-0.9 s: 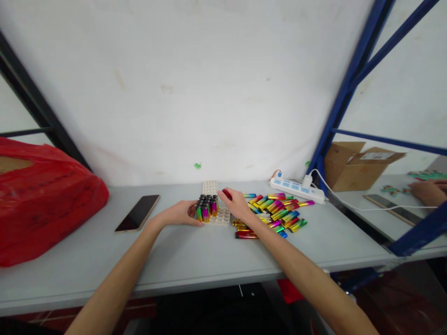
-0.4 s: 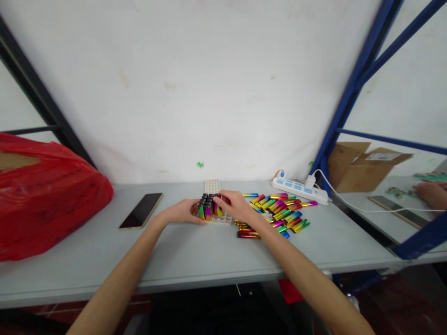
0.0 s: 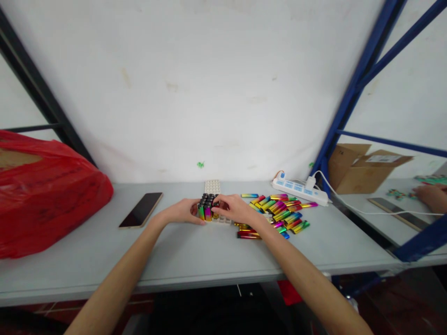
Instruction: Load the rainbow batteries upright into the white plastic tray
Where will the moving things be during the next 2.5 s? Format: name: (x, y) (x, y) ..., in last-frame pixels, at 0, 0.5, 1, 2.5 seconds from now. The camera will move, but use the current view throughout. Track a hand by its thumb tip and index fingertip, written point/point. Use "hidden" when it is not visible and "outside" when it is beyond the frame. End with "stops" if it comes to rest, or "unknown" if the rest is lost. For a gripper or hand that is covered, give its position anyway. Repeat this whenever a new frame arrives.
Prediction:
blue and gold rainbow battery: (250, 195) (247, 195) (245, 195) (233, 193)
right hand: (213, 210)/(213, 207) (230, 189)/(228, 188) (248, 194)/(245, 194) (223, 191)/(232, 200)

